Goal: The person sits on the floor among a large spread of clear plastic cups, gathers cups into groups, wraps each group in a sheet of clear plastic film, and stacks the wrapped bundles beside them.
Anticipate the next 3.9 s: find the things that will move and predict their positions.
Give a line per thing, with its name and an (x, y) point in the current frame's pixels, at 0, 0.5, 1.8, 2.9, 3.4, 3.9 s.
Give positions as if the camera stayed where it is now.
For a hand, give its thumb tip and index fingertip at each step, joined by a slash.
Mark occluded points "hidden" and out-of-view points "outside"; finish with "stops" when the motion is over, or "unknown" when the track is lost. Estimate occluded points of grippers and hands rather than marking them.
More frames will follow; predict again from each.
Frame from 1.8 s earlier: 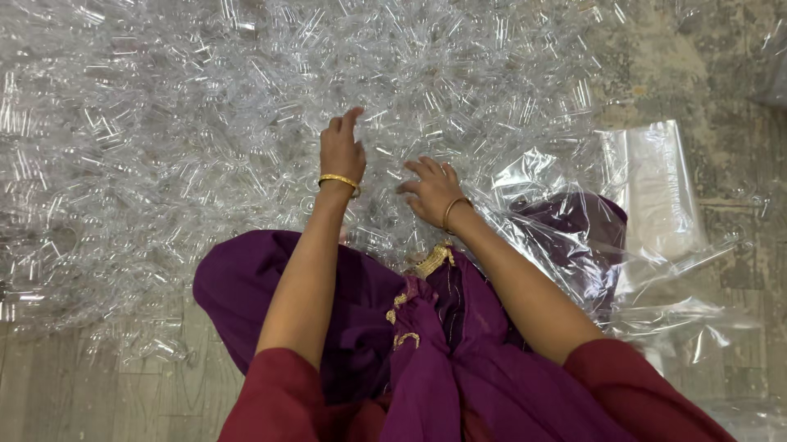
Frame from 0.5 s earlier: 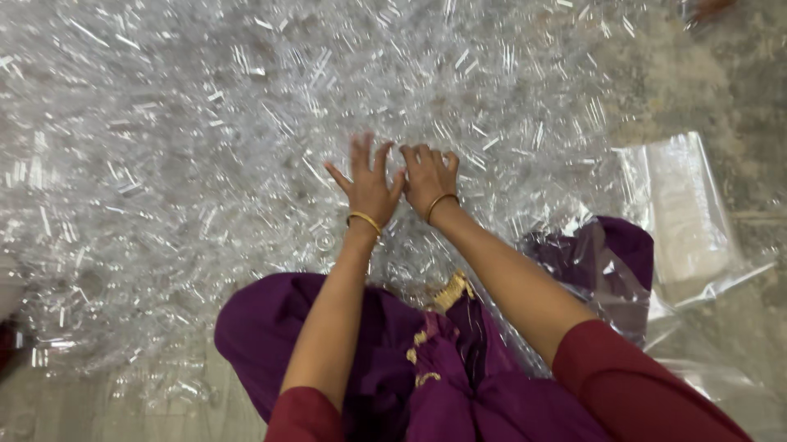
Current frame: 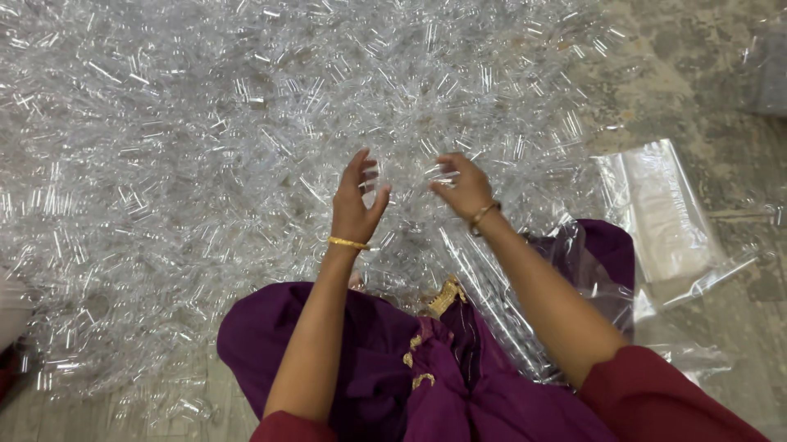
stack of clear plastic cups: (373, 182) (416, 195) (381, 190) (387, 177) (368, 175) (349, 173)
left hand: (390, 189)/(365, 154) (418, 220)/(406, 186) (389, 206)/(370, 178) (383, 209)/(365, 181) (371, 209)/(349, 183) (370, 203)/(344, 183)
right hand: (429, 185)/(438, 158) (436, 182)/(438, 162) (396, 164)/(395, 191) (424, 157)/(404, 135) (418, 170)/(416, 156) (416, 199)/(408, 184)

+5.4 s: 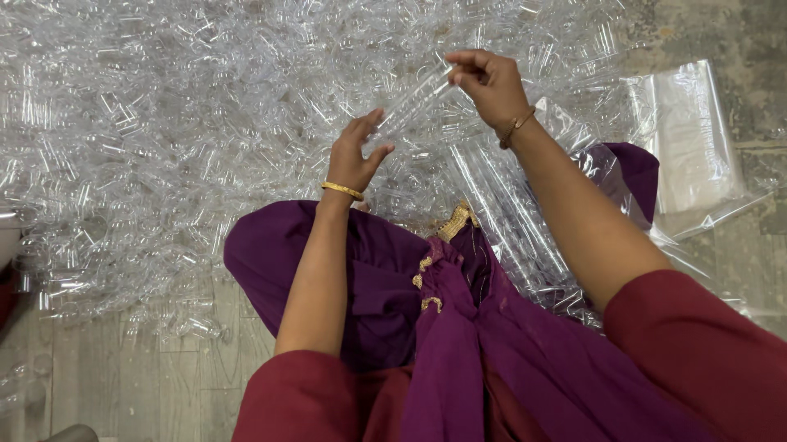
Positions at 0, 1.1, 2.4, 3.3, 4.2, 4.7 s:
stack of clear plastic cups: (413, 103) (407, 99) (385, 104) (361, 53) (427, 49) (463, 52)
left hand: (395, 147)/(382, 106) (400, 138)/(382, 106) (344, 157)/(342, 115) (393, 127)/(378, 89) (417, 144)/(400, 98) (422, 153)/(410, 105)
right hand: (460, 75)/(456, 50) (445, 104)/(447, 60) (474, 76)/(482, 51) (411, 157)/(412, 134) (430, 154)/(420, 128) (467, 123)/(469, 76)

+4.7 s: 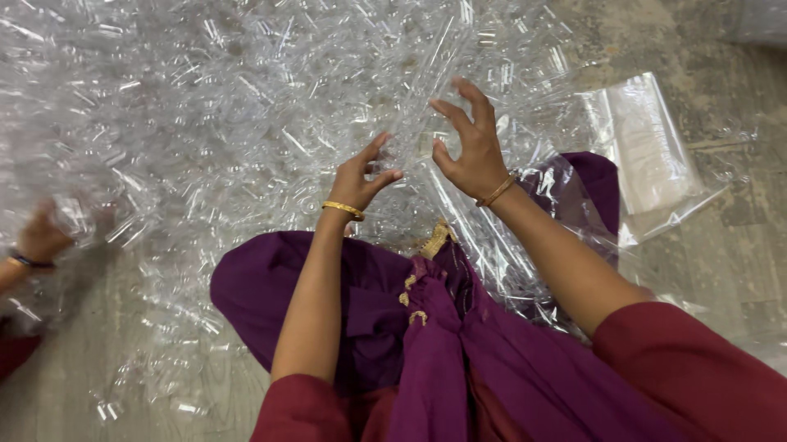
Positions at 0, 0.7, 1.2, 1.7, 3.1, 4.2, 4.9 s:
stack of clear plastic cups: (430, 80) (571, 115) outside (650, 282) hidden hidden hidden
stack of clear plastic cups: hidden hidden hidden hidden hidden (465, 124) (409, 93)
clear plastic bag with cup stacks: (523, 239) (523, 239) (499, 240) (520, 211) (498, 247) stops
left hand: (401, 175)/(386, 131) (567, 159)/(552, 97) (609, 286)/(616, 277) (705, 268)/(745, 212) (464, 141)/(466, 100) (478, 146)/(448, 81) (429, 90)/(407, 71)
right hand: (440, 144)/(436, 101) (546, 179)/(557, 136) (729, 281)/(782, 263) (695, 316)/(709, 285) (569, 146)/(575, 139) (481, 120)/(482, 112) (565, 165)/(581, 124)

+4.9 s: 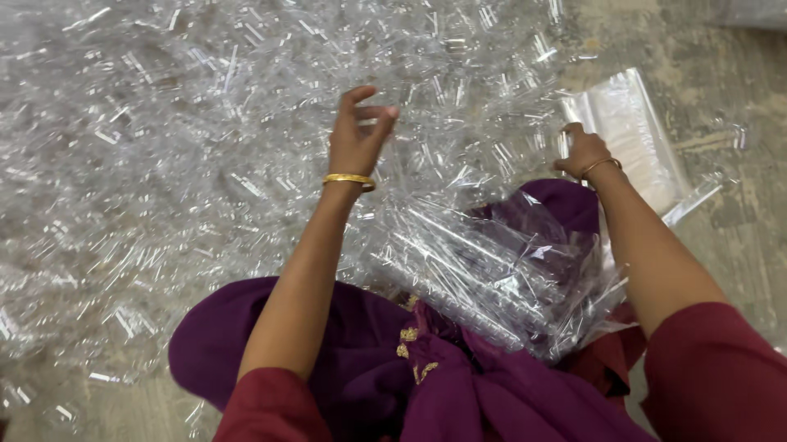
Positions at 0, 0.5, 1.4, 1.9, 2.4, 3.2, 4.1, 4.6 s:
stack of clear plastic cups: (373, 113) (348, 140) (372, 137) (364, 122) (354, 113) (297, 107) (325, 119) (269, 71)
left hand: (394, 110)/(368, 87) (373, 145)/(347, 118) (387, 152)/(360, 122) (373, 157)/(347, 122) (355, 163)/(335, 128) (296, 169)/(273, 130) (304, 172)/(294, 133) (297, 143)/(260, 107)
right hand: (547, 163)/(562, 117) (464, 58)/(480, 51) (410, 55)/(414, 37) (388, 89)/(381, 76) (371, 75)/(360, 72) (336, 60)/(324, 51) (359, 37)/(355, 50) (318, 77)/(300, 54)

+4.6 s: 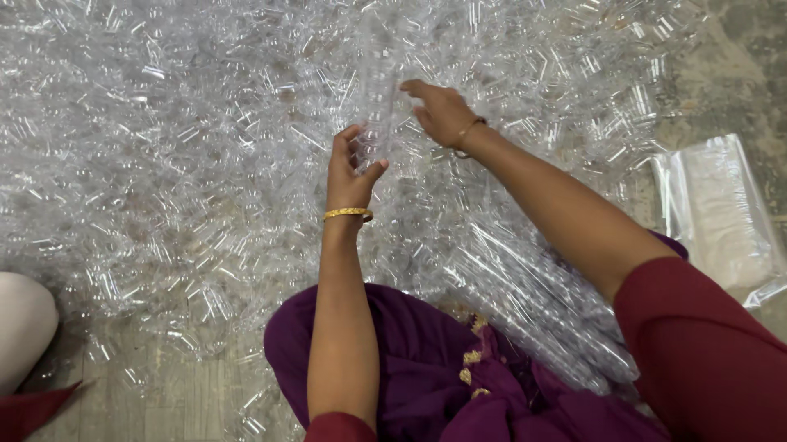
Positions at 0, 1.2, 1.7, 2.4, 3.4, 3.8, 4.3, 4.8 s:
stack of clear plastic cups: (375, 98) (463, 122) outside (679, 322) hidden hidden hidden hidden
stack of clear plastic cups: hidden hidden hidden hidden hidden hidden (374, 165) (439, 173)
clear plastic bag with cup stacks: (547, 301) (547, 301) (528, 281) (557, 280) (556, 295) stops
left hand: (387, 164)/(360, 128) (476, 145)/(448, 101) (718, 371)/(716, 357) outside (355, 204)/(334, 171) (384, 194)/(370, 166) (388, 175)/(371, 150) (433, 181)/(427, 147)
right hand: (414, 107)/(402, 85) (499, 191)/(501, 148) (781, 314)/outside (751, 373)/(778, 354) (524, 188)/(522, 161) (441, 216)/(435, 174) (460, 189)/(459, 182) (472, 146)/(469, 148)

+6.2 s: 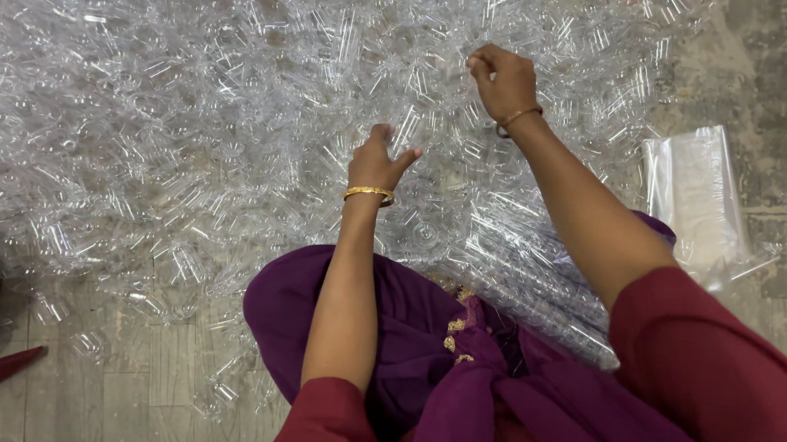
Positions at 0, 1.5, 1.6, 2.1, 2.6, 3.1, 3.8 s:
stack of clear plastic cups: (403, 131) (377, 108) (380, 109) (404, 115) (396, 115) (387, 96) (391, 108)
left hand: (422, 152)/(387, 128) (362, 156)/(347, 121) (361, 160)/(350, 126) (399, 158)/(382, 120) (381, 161)/(369, 127) (369, 158)/(352, 126) (362, 162)/(350, 130)
right hand: (465, 63)/(464, 65) (432, 72)/(439, 43) (453, 46)/(452, 30) (462, 62)/(456, 72) (468, 95)/(472, 62) (428, 125)/(436, 96) (463, 91)/(466, 60)

